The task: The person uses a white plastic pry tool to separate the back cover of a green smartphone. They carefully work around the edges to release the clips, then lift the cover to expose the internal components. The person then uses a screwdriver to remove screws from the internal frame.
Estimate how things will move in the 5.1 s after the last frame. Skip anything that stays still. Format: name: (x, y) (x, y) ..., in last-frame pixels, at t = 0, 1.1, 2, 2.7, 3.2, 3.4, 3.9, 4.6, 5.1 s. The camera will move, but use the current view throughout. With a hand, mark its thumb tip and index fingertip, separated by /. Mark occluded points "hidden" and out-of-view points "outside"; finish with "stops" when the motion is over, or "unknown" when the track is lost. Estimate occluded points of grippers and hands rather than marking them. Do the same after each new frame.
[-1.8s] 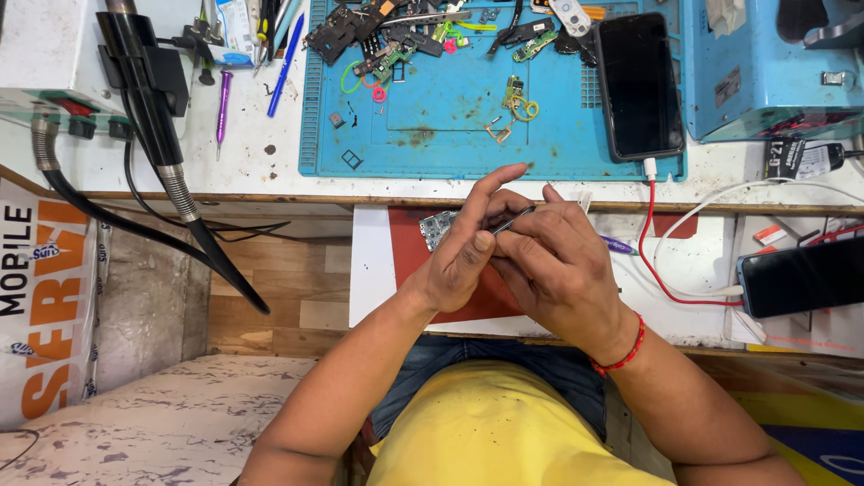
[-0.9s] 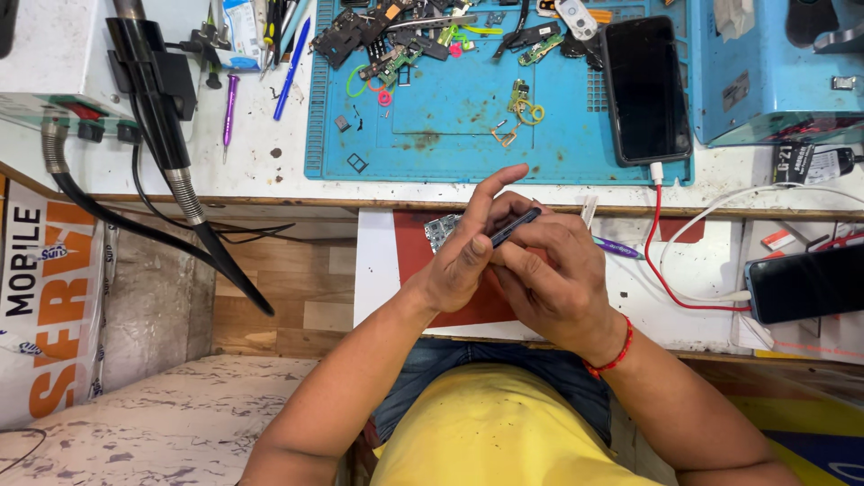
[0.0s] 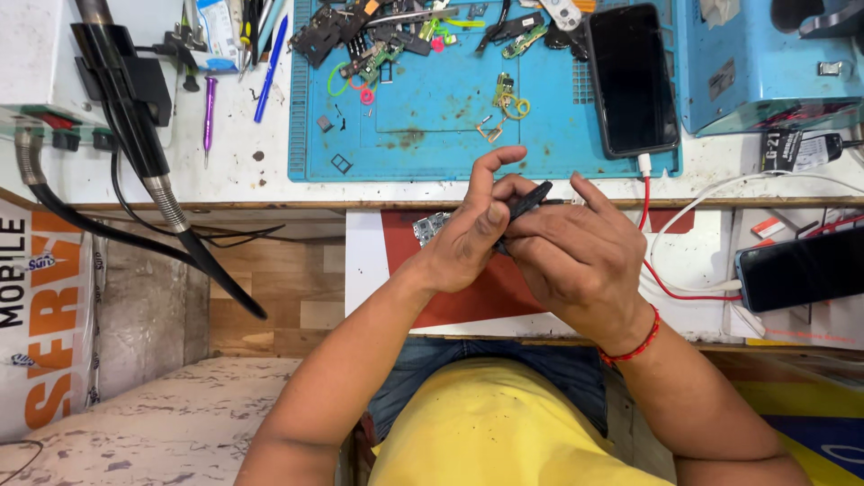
dark green smartphone with back cover: (522, 211) (533, 224) (543, 237) (523, 223) (480, 229) (481, 225) (508, 261) (509, 258) (506, 267)
left hand: (494, 213)/(521, 151) (528, 218)/(528, 173) (536, 219)/(534, 177) (511, 227)/(533, 201) (467, 182)/(501, 177) (464, 173)/(497, 170) (503, 265)/(509, 252) (507, 259)/(482, 259) (505, 257)/(482, 257)
right hand: (513, 240)/(519, 250) (542, 242)/(540, 249) (554, 276)/(560, 294) (523, 239)/(539, 208) (520, 216)/(517, 181) (522, 210)/(515, 166) (541, 277)/(544, 275) (533, 287)/(535, 295) (528, 302)/(532, 308)

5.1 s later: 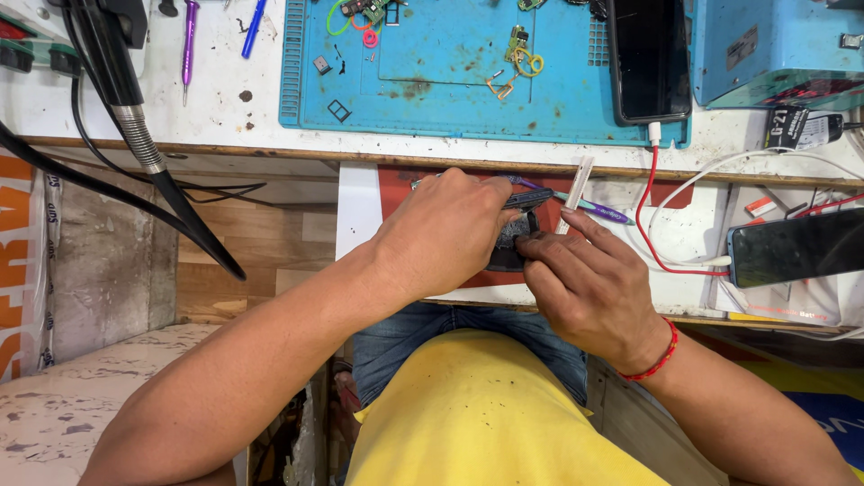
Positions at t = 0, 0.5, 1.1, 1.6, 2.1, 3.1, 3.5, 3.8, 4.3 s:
dark green smartphone with back cover: (516, 227) (513, 231) (511, 238) (511, 243) (516, 233) (473, 217) (466, 241) (469, 259) (473, 256)
left hand: (515, 217)/(490, 216) (514, 217)/(493, 211) (515, 218)/(496, 210) (519, 218)/(497, 210) (519, 213)/(495, 210) (449, 187)/(503, 213) (445, 193)/(497, 232) (464, 207)/(501, 252) (486, 213)/(507, 237)
right hand: (537, 264)/(541, 271) (535, 275)/(539, 280) (536, 285)/(539, 290) (534, 292)/(544, 300) (541, 266)/(549, 274) (523, 199)/(549, 155) (492, 249)/(499, 172) (515, 249)/(508, 195) (502, 252)/(503, 232)

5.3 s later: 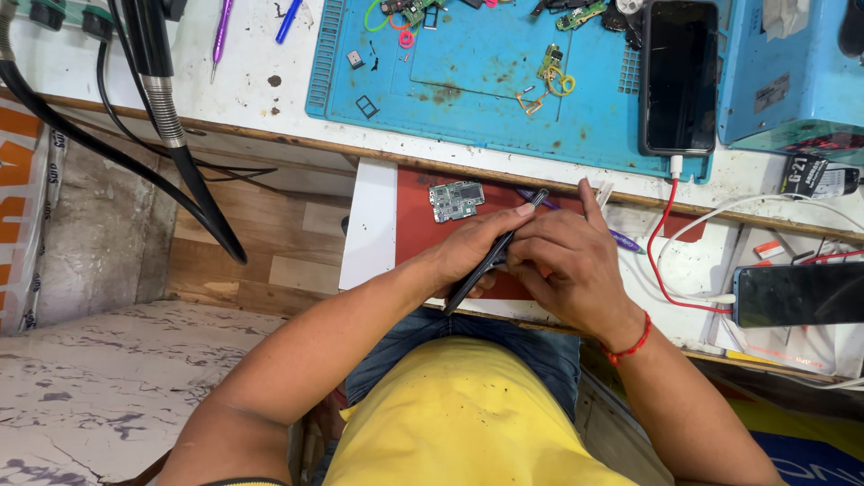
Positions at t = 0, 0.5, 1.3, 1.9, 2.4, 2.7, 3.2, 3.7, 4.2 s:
left hand: (525, 199)/(530, 250) (532, 210)/(520, 239) (522, 209)/(531, 242) (532, 219)/(532, 242) (528, 207)/(531, 238) (528, 212)/(541, 231) (535, 206)/(525, 237) (524, 209)/(514, 243) (530, 213)/(523, 245)
right hand: (517, 264)/(515, 258) (497, 263)/(500, 254) (480, 278)/(474, 266) (484, 279)/(484, 277) (474, 292)/(470, 275) (459, 302)/(461, 297) (477, 297)/(466, 295) (495, 288)/(501, 298) (503, 293)/(508, 305)

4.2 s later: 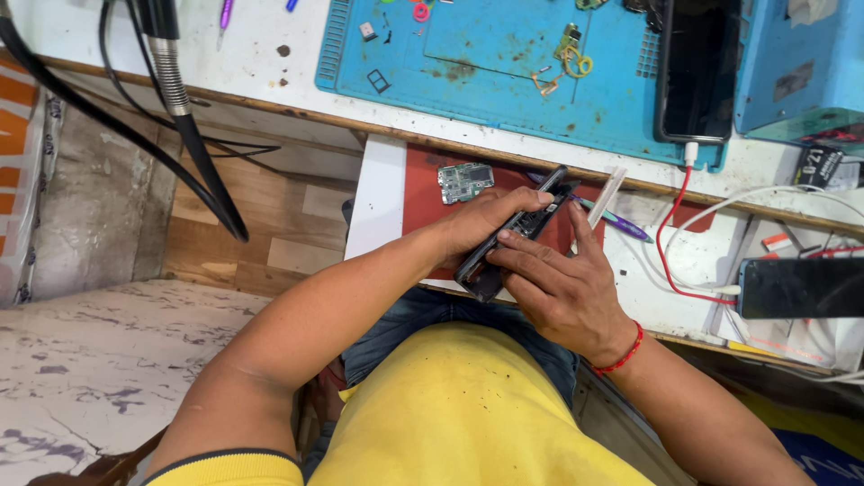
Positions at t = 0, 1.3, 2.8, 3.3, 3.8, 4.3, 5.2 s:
dark green smartphone with back cover: (513, 234) (515, 215) (538, 241) (550, 272) (551, 268) (547, 253) (471, 219)
left hand: (543, 193)/(533, 227) (520, 226)/(526, 199) (528, 235)/(526, 218) (554, 251)/(579, 226) (557, 225)/(565, 198) (547, 234)/(551, 222) (465, 196)/(485, 195)
right hand: (513, 274)/(517, 286) (542, 248)/(549, 225) (549, 267)/(545, 236) (551, 279)/(556, 261) (545, 296)/(564, 286) (556, 283)/(563, 256) (515, 287)/(515, 239)

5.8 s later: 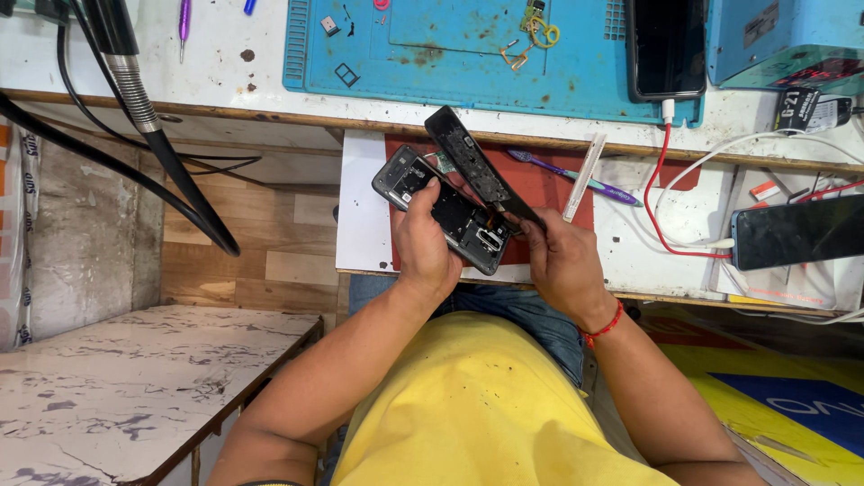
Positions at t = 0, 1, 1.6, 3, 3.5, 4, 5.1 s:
dark green smartphone with back cover: (454, 203) (455, 207) (455, 214) (510, 245) (506, 231) (504, 232) (492, 227)
small green and silver circuit board: (443, 162) (443, 162) (443, 162) (437, 185) (390, 172) stops
left hand: (432, 184)/(438, 163) (435, 187)/(447, 172) (429, 190)/(457, 168) (446, 207)/(453, 166) (448, 274)/(442, 217) (452, 280)/(454, 225) (466, 272)/(452, 224)
right hand: (524, 226)/(513, 214) (527, 229)/(521, 218) (522, 256)/(519, 228) (546, 271)/(524, 202) (537, 258)/(518, 183) (537, 258)/(518, 188) (508, 261)/(498, 202)

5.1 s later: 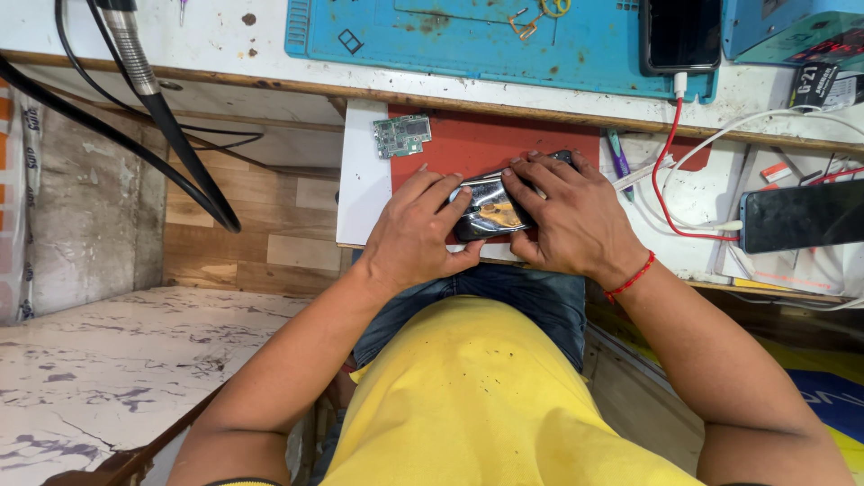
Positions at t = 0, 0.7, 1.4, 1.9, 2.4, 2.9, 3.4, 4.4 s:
dark green smartphone with back cover: (502, 203) (506, 204) (505, 204) (520, 185) (520, 195) (519, 188) stops
white plastic pry tool: (637, 174) (637, 174) (637, 174) (637, 174) (634, 210) (634, 210) (640, 198) (634, 214)
left hand: (476, 244)/(465, 195) (461, 242)/(466, 192) (460, 247)/(464, 203) (472, 245)/(475, 189) (482, 241)/(476, 181) (458, 172)/(440, 135) outside (480, 270)/(470, 264)
right hand: (519, 234)/(510, 174) (526, 231)/(512, 172) (545, 232)/(511, 167) (663, 192)/(670, 163) (647, 223)/(640, 202) (637, 228)/(639, 218) (630, 216)/(642, 211) (573, 267)/(561, 238)

